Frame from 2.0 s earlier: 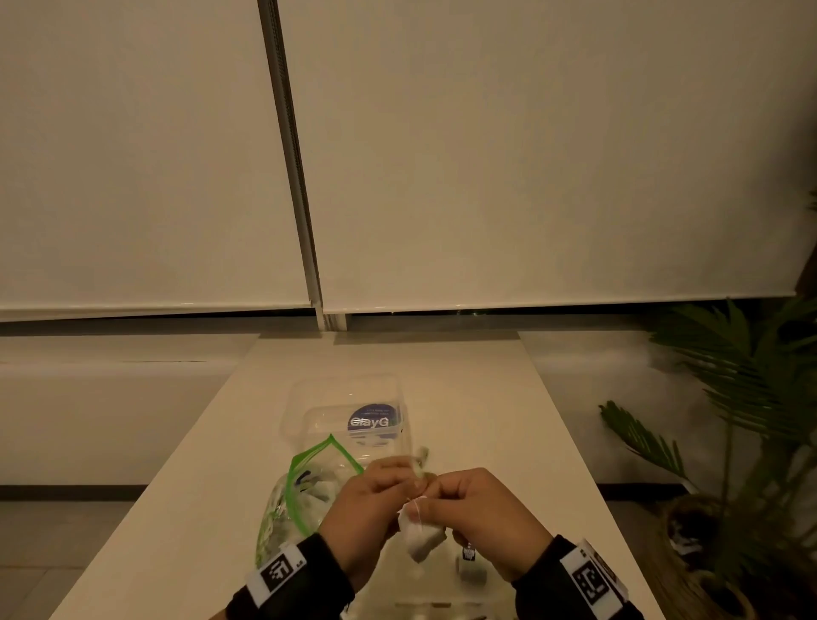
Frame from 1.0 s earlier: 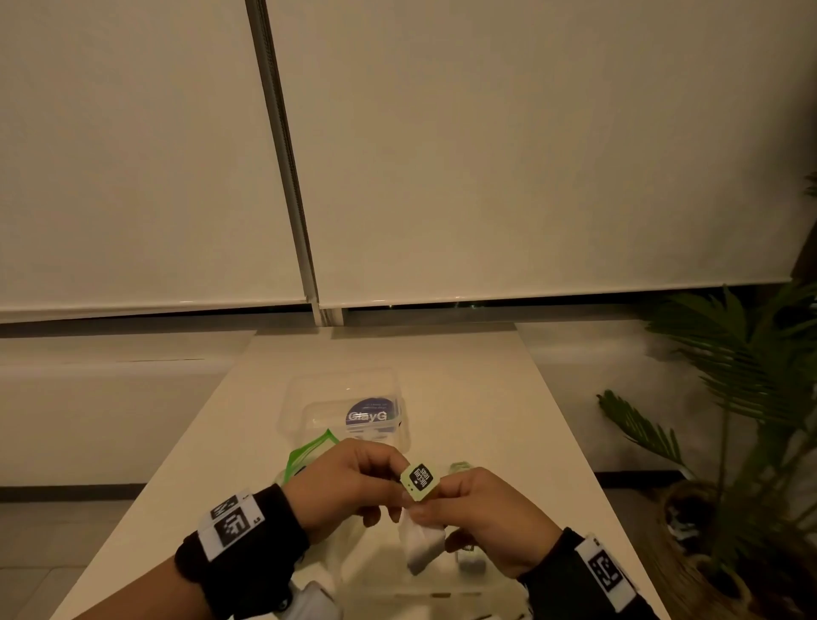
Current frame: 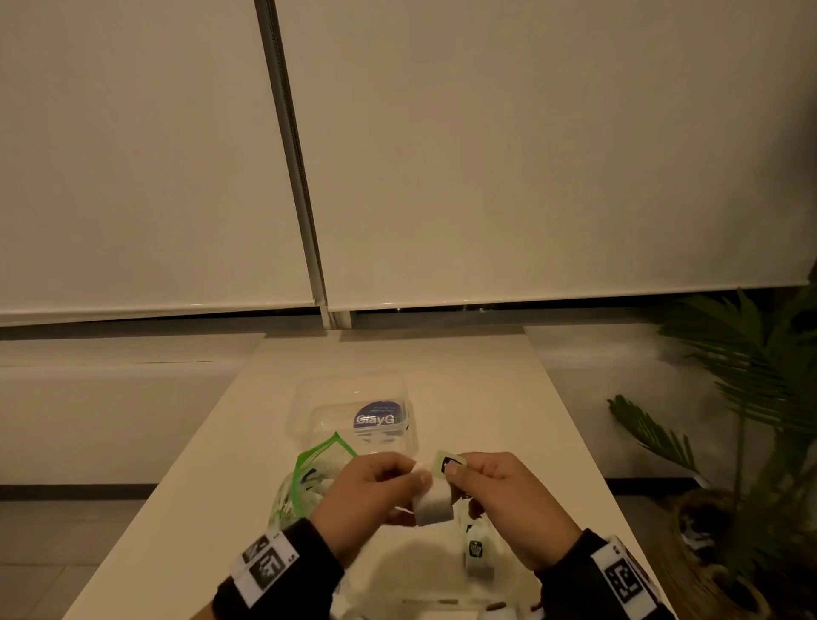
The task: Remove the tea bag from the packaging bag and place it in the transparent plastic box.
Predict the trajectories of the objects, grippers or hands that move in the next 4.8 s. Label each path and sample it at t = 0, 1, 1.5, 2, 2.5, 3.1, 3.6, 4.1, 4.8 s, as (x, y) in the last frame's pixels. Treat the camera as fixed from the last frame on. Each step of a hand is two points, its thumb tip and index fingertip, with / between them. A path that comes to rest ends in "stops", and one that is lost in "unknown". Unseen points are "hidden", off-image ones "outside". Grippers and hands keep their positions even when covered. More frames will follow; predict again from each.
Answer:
white tea bag with green tag: (434, 501) (448, 506) (441, 506) (446, 510) (445, 509) (441, 507) (441, 509) (460, 527) (480, 557)
left hand: (426, 481)/(426, 483) (450, 501)/(449, 505) (433, 497)/(438, 505) (429, 508)/(446, 511) (429, 498)/(447, 508) (426, 501)/(438, 505) (431, 504)/(433, 511) (467, 551)/(464, 538) (487, 585)/(488, 559)
right hand: (447, 465)/(437, 497) (444, 461)/(433, 460) (445, 466)/(433, 468) (447, 473)/(434, 468) (448, 476)/(434, 461) (455, 477)/(443, 461) (438, 463)/(431, 459) (470, 524)/(463, 503) (493, 537)/(480, 543)

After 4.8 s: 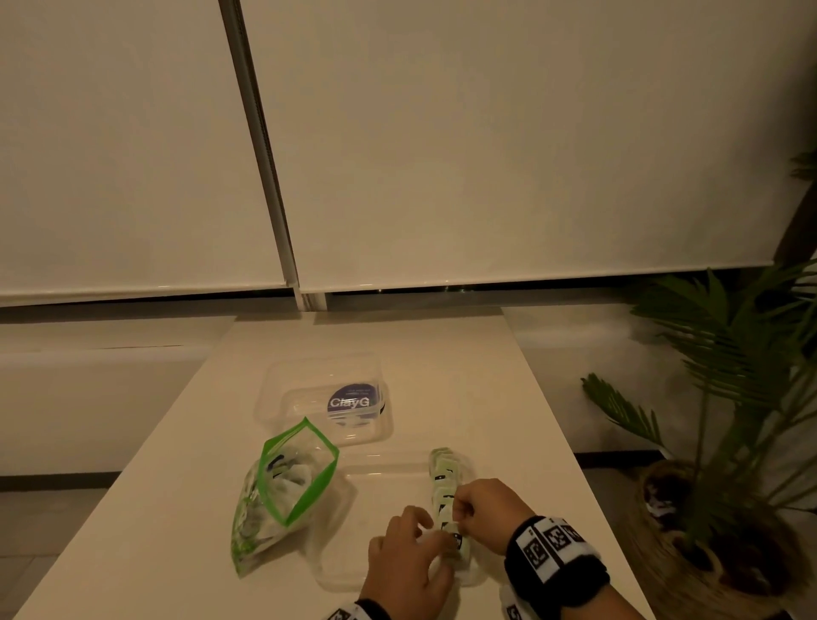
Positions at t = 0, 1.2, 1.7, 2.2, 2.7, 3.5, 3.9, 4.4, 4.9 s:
white tea bag with green tag: (451, 537) (449, 508) (446, 504) (441, 513) (434, 526) stops
white tea bag with green tag: hidden hidden hidden hidden hidden (340, 415) (377, 387) (422, 356) (375, 448)
left hand: (457, 564)/(459, 539) (455, 541)/(455, 508) (454, 536)/(458, 500) (292, 469)/(296, 452) (269, 473)/(280, 448) (307, 448)/(287, 404) (367, 447)/(360, 407) (380, 442)/(392, 435) (376, 440)/(395, 401)
right hand: (464, 517)/(451, 523) (446, 516)/(453, 482) (441, 514)/(447, 465) (313, 455)/(299, 447) (290, 475)/(292, 472) (341, 411)/(345, 421) (387, 384)/(379, 383) (426, 353)/(420, 349) (399, 432)/(389, 421)

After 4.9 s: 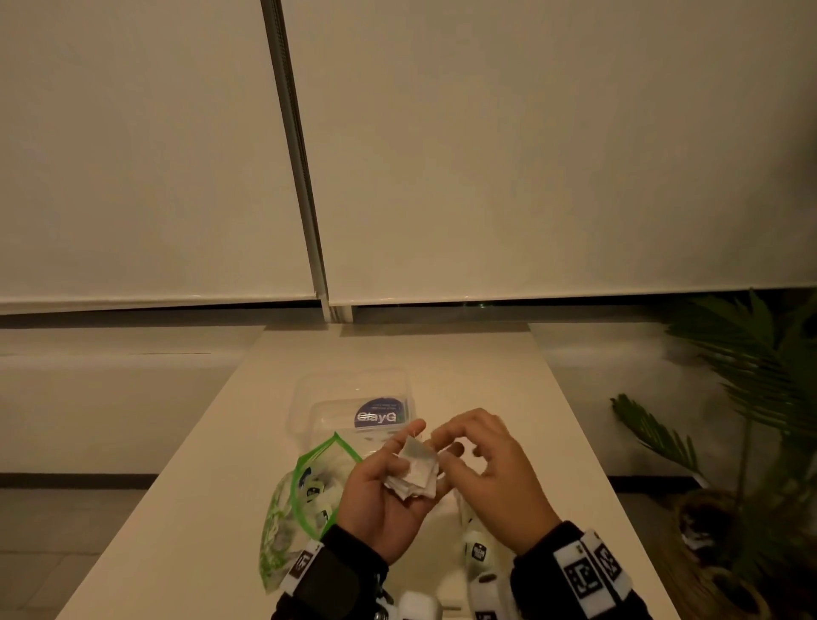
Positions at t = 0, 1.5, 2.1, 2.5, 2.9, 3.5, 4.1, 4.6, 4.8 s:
white tea bag with green tag: hidden (443, 479) (502, 427) (464, 454) (465, 461) (449, 504) (454, 533) (460, 548) (468, 537)
white tea bag with green tag: (412, 469) (393, 465) (392, 522) hidden hidden hidden hidden hidden hidden
left hand: (415, 462)/(432, 421) (429, 470)/(423, 448) (404, 473)/(413, 464) (485, 511)/(492, 504) (486, 545)/(503, 550) (430, 468)/(447, 463) (425, 481)/(440, 435) (415, 467)/(444, 433) (373, 465)/(390, 444)
right hand: (441, 456)/(430, 443) (446, 476)/(451, 480) (514, 423)/(512, 401) (462, 447)/(463, 460) (459, 437)/(472, 470) (445, 472)/(439, 499) (438, 497)/(461, 532) (441, 515)/(435, 534) (456, 510)/(449, 525)

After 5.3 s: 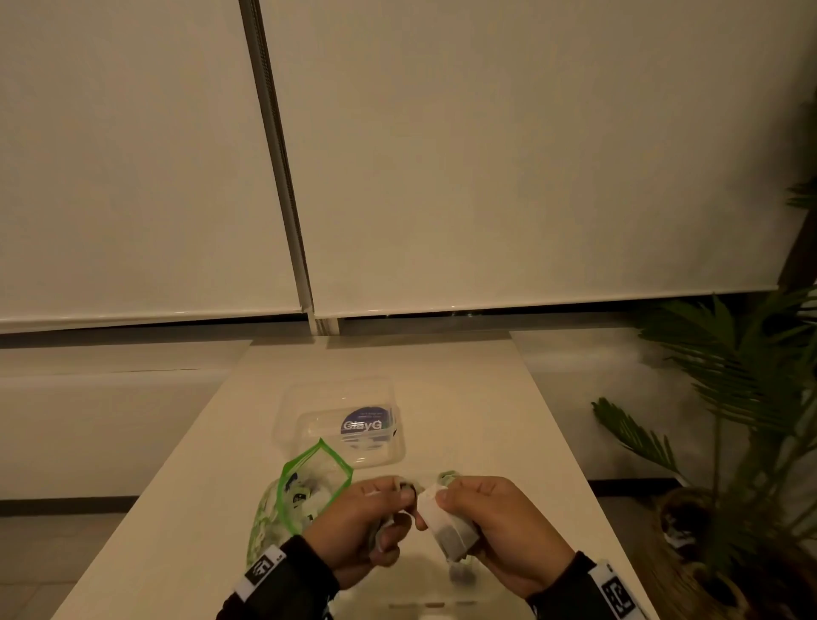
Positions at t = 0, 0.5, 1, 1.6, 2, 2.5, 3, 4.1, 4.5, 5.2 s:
white tea bag with green tag: (448, 524) (442, 518) (442, 501) (439, 507) (460, 539) (461, 560) stops
white tea bag with green tag: hidden hidden hidden hidden hidden hidden hidden (446, 484) (428, 494) (420, 464)
white tea bag with green tag: (380, 537) hidden hidden hidden hidden hidden (419, 562) (383, 557) (389, 573) (388, 568)
left hand: (418, 501)/(420, 507) (413, 457)/(420, 457) (417, 494)/(443, 464) (436, 500)/(436, 510) (457, 559)/(448, 549) (472, 601)/(466, 587) (431, 501)/(433, 516) (382, 545)/(399, 523) (421, 506)/(431, 520) (415, 514)/(413, 510)
right hand: (429, 495)/(427, 515) (435, 491)/(431, 516) (450, 473)/(430, 485) (444, 506)/(447, 485) (463, 530)/(463, 534) (464, 548)/(469, 556) (438, 525)/(442, 517) (449, 484)/(440, 471) (439, 485)/(422, 480) (428, 451)/(425, 449)

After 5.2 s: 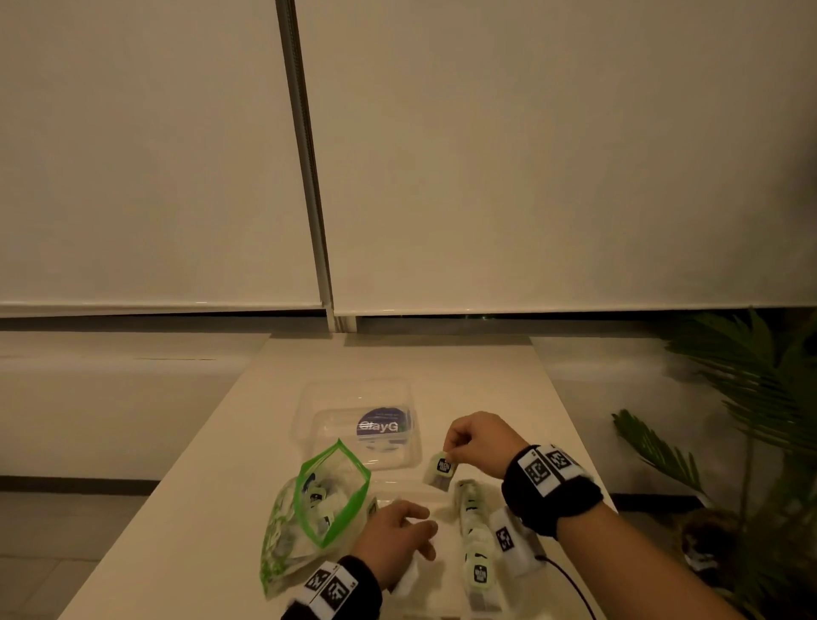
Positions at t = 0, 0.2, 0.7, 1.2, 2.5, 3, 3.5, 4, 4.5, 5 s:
white tea bag with green tag: (440, 472) (437, 501) (446, 496) hidden (448, 502) stops
white tea bag with green tag: (395, 515) (395, 515) (395, 515) (394, 514) (447, 468) (454, 537) (447, 550) (445, 520) (440, 510) (442, 501)
white tea bag with green tag: (405, 578) (405, 605) hidden hidden (377, 596) (389, 562) (397, 576) (391, 574) (408, 586) (405, 590)
left hand: (434, 524)/(432, 519) (442, 553)/(442, 561) (439, 585)/(445, 593) (417, 575)/(426, 576) (442, 534)/(446, 532) (426, 506)/(442, 496) (447, 504)/(453, 482) (425, 501)/(443, 504) (451, 516)/(450, 528) (451, 536)/(445, 526)
right hand: (449, 459)/(447, 457) (444, 479)/(439, 482) (454, 474)/(448, 466) (398, 500)/(398, 492) (455, 454)/(456, 465) (438, 522)/(451, 502) (442, 530)/(456, 488) (450, 494)/(454, 465) (451, 476)/(448, 484) (444, 482)/(441, 481)

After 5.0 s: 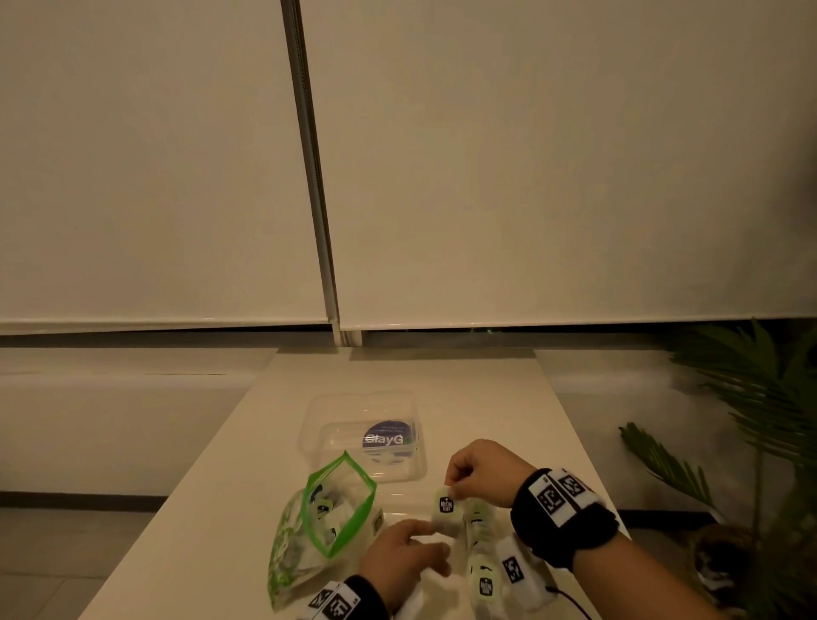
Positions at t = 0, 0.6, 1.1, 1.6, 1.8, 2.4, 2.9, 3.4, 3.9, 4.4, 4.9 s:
white tea bag with green tag: (411, 601) (406, 598) (403, 596) (449, 558) (454, 551) (469, 518) (457, 554) (473, 528) (467, 536) (452, 587) (476, 543)
left hand: (456, 546)/(449, 537) (440, 590)/(443, 600) (407, 522)/(422, 548) (438, 520)/(451, 537) (444, 576)/(450, 520) (440, 589)/(441, 583) (425, 559)/(427, 552) (430, 568)/(431, 560) (470, 608)/(480, 616) (431, 589)/(450, 565) (449, 619)/outside
right hand: (448, 493)/(445, 492) (457, 501)/(455, 496) (442, 486)/(450, 491) (449, 559)/(451, 536) (466, 543)/(455, 539) (480, 510)/(482, 515) (462, 536)/(469, 559) (475, 497)/(479, 525) (468, 506)/(474, 534) (443, 552)/(456, 581) (478, 516)/(477, 541)

